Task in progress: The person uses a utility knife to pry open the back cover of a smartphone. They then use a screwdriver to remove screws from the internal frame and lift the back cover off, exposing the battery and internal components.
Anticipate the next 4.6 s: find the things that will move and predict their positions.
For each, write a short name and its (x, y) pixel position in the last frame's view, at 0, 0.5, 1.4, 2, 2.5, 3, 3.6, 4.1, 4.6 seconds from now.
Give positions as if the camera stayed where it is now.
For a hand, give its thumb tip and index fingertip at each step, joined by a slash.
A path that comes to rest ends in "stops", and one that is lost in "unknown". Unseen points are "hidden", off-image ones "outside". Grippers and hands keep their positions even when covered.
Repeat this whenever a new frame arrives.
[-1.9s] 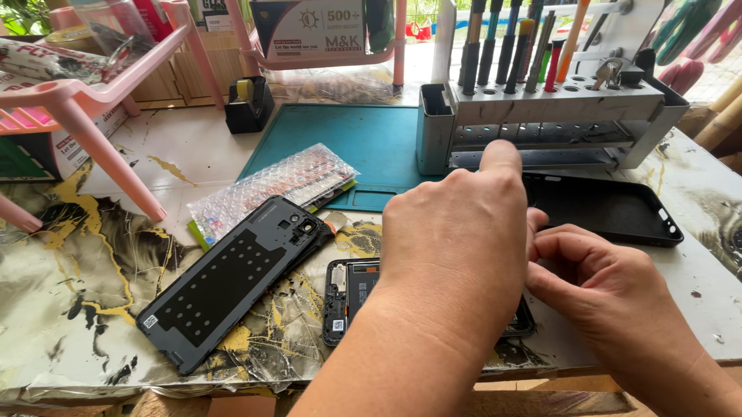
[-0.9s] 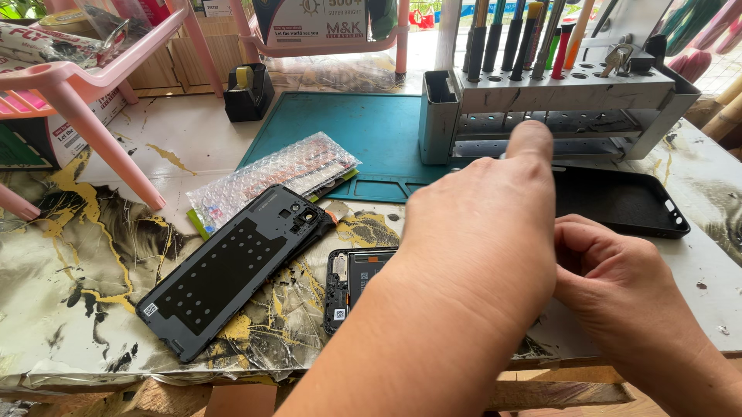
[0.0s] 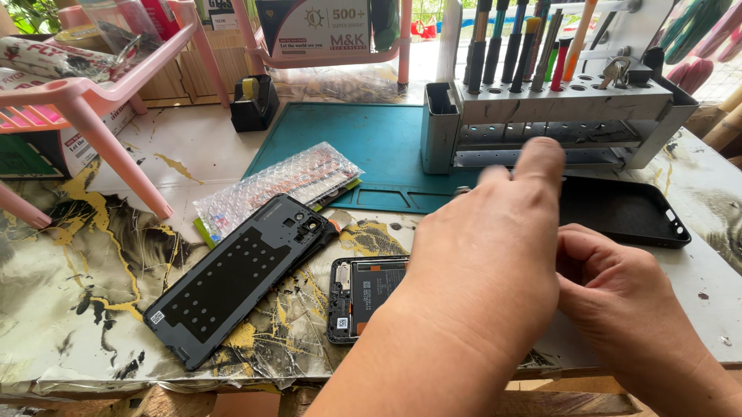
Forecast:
black precision screwdriver: hidden hidden hidden (480, 207) (298, 236) (203, 275) (197, 270) (236, 258) (421, 255)
opened smartphone with exposed battery: (371, 292) (371, 292) (371, 292) (371, 292) (371, 292) (371, 292) (371, 292) (371, 292) (450, 319)
left hand: (542, 230)/(527, 175) (524, 232)/(514, 175) (502, 185)/(487, 159) (507, 196)/(474, 175) (328, 223)/(283, 204) (228, 261)/(188, 247) (216, 255)/(174, 238) (272, 233)/(222, 222) (454, 249)/(399, 204)
right hand: (530, 269)/(528, 253) (531, 267)/(527, 253) (538, 271)/(530, 259) (536, 272)/(526, 262) (361, 289)/(363, 275) (303, 298)/(298, 280) (286, 305)/(281, 283) (466, 340)/(445, 225) (483, 341)/(481, 261)

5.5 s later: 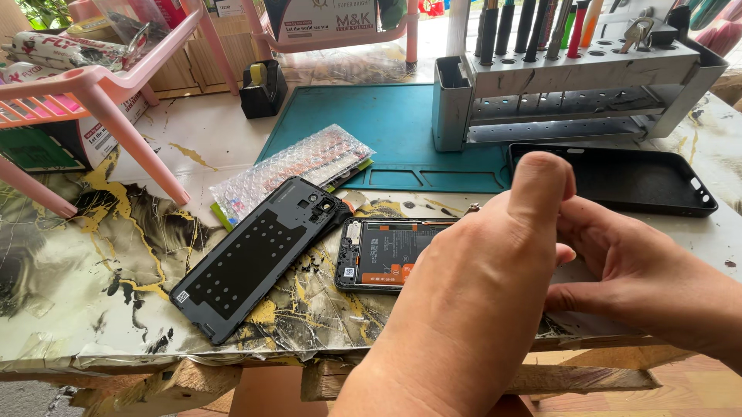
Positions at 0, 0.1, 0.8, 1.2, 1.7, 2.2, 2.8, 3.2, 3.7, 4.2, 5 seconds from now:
opened smartphone with exposed battery: (394, 254) (394, 252) (384, 258) (385, 257) (386, 259) (377, 258) (387, 262) (372, 260) stops
left hand: (544, 226)/(555, 192) (548, 230)/(565, 193) (537, 226)/(531, 202) (546, 226)/(532, 196) (550, 241)/(549, 189) (544, 229)/(542, 183) (529, 250)/(552, 185) (516, 252)/(524, 177) (530, 241)/(540, 185) (562, 235)/(547, 185) (533, 220)/(528, 173)
right hand: (533, 301)/(516, 228) (535, 300)/(517, 235) (537, 297)/(518, 229) (536, 293)/(522, 238) (535, 287)/(520, 243) (536, 293)/(518, 246) (541, 293)/(513, 236) (537, 296)/(513, 244) (537, 294)/(516, 240) (544, 292)/(542, 255) (540, 287)/(525, 247)

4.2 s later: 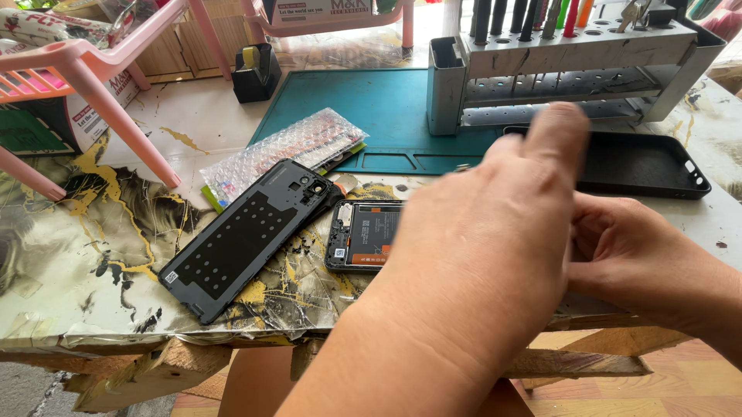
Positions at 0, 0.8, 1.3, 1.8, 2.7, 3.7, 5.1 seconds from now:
opened smartphone with exposed battery: (369, 234) (367, 236) (372, 239) (375, 238) (363, 238) (368, 237) (392, 235)
left hand: (556, 215)/(542, 163) (527, 199)/(523, 150) (521, 212)/(529, 153) (551, 221)/(579, 167) (527, 180)/(500, 143) (522, 204)/(518, 149) (567, 183)/(552, 151)
right hand: (540, 278)/(538, 242) (535, 273)/(521, 234) (533, 279)/(513, 233) (536, 275)/(530, 252) (528, 279)/(503, 229) (545, 241)/(536, 235) (559, 248)/(553, 237)

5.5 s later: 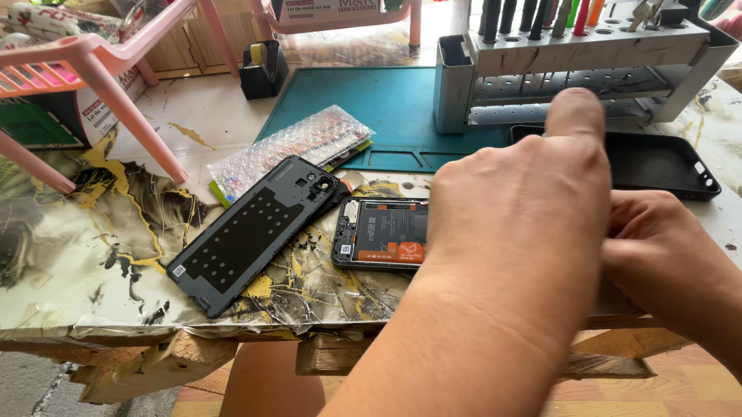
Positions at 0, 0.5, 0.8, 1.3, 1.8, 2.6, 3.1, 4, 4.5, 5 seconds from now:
opened smartphone with exposed battery: (392, 233) (398, 234) (392, 233) (376, 237) (379, 235) (352, 230) stops
left hand: (571, 192)/(563, 157) (577, 207)/(584, 157) (590, 203)/(595, 144) (537, 179)/(532, 137) (546, 178)/(548, 138) (493, 205)/(500, 156) (497, 235)/(507, 172) (507, 191)/(490, 166) (523, 214)/(497, 169) (520, 206)/(513, 150)
right hand: (573, 248)/(565, 246) (564, 248)/(560, 243) (563, 244)/(560, 238) (557, 236)/(545, 222) (565, 215)/(548, 200) (550, 239)/(531, 226) (544, 248)/(528, 234) (544, 252)/(530, 232) (542, 247)/(525, 229) (541, 244)/(524, 230)

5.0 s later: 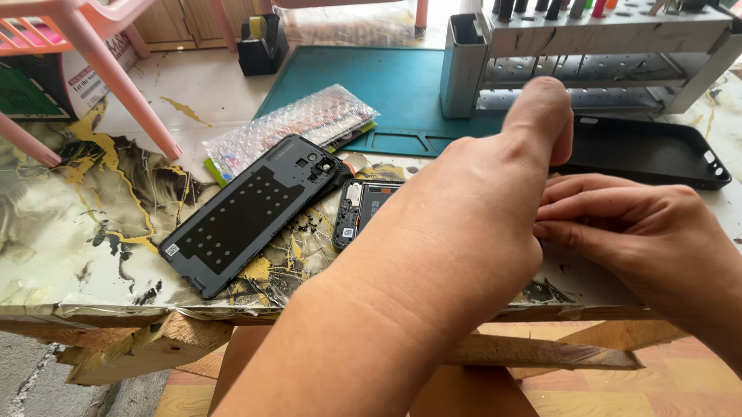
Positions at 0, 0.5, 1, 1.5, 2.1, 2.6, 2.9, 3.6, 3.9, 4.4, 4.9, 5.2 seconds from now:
left hand: (541, 187)/(538, 127) (534, 172)/(500, 134) (542, 145)/(520, 108) (503, 171)/(488, 128) (503, 176)/(490, 130) (498, 195)/(505, 127) (512, 196)/(521, 134) (516, 184)/(523, 124) (529, 168)/(532, 114) (499, 167)/(487, 126) (522, 184)/(508, 115) (519, 157)/(493, 121)
right hand: (550, 231)/(533, 216) (551, 226)/(534, 213) (554, 234)/(535, 216) (556, 217)/(540, 206) (553, 219)/(539, 210) (554, 223)/(537, 214) (553, 224)/(534, 215) (550, 225)/(536, 216) (551, 218)/(536, 210) (577, 194)/(559, 218) (553, 226)/(539, 214) (551, 225)/(534, 214)

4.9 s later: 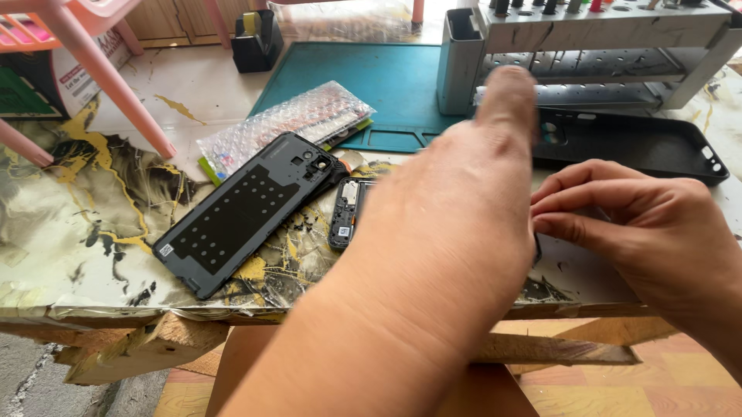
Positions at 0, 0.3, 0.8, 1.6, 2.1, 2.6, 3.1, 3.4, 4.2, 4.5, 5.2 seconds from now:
black precision screwdriver: hidden hidden hidden hidden hidden hidden hidden hidden (320, 154) (253, 199) (259, 187)
left hand: (518, 187)/(503, 118) (515, 160)/(488, 124) (502, 187)/(509, 119) (487, 138)/(477, 90) (470, 143)/(475, 88) (503, 151)/(516, 81) (479, 128)/(493, 78) (466, 135)/(480, 80) (345, 150)/(301, 101) (268, 202)/(205, 147) (265, 201)/(230, 163)
right hand: (549, 228)/(536, 215) (548, 227)/(531, 215) (544, 228)/(530, 213) (552, 212)/(541, 202) (543, 210)/(538, 201) (546, 207)/(539, 203) (543, 209)/(538, 199) (545, 209)/(538, 198) (547, 198)/(539, 202) (440, 208)/(439, 200) (335, 230)/(338, 201)

